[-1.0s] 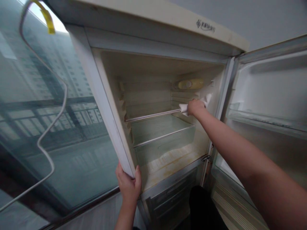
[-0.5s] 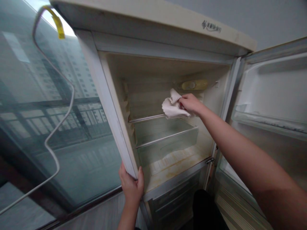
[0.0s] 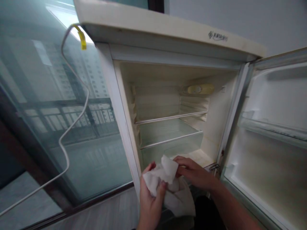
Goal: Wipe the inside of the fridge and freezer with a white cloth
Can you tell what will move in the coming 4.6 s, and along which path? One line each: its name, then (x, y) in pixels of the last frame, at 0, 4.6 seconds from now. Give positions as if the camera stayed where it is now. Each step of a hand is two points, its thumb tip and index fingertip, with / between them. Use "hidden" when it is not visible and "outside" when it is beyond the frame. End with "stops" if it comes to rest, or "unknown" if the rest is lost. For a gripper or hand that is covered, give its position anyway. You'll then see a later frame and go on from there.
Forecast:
left hand: (161, 182)/(153, 168) (145, 174)/(135, 165)

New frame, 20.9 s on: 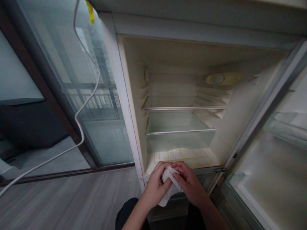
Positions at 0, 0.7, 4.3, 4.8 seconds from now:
white cloth: (169, 184) (169, 188) (164, 132) (169, 125)
left hand: (172, 176)/(173, 164) (173, 174)/(168, 177) (145, 160)/(137, 151) (143, 164)/(137, 157)
right hand: (173, 173)/(171, 168) (180, 169)/(177, 167) (149, 128)/(151, 122) unknown

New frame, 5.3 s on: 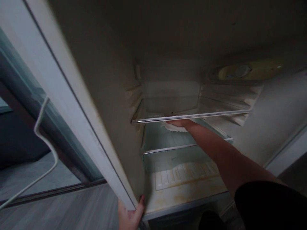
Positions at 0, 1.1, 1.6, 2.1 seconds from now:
white cloth: (175, 127) (197, 128) (174, 136) hidden
left hand: (141, 195)/(135, 188) (142, 192)/(130, 178) (142, 192)/(130, 179) (142, 194)/(130, 182)
right hand: (167, 121)/(168, 119) (188, 123)/(188, 119) (163, 131)/(163, 126) unknown

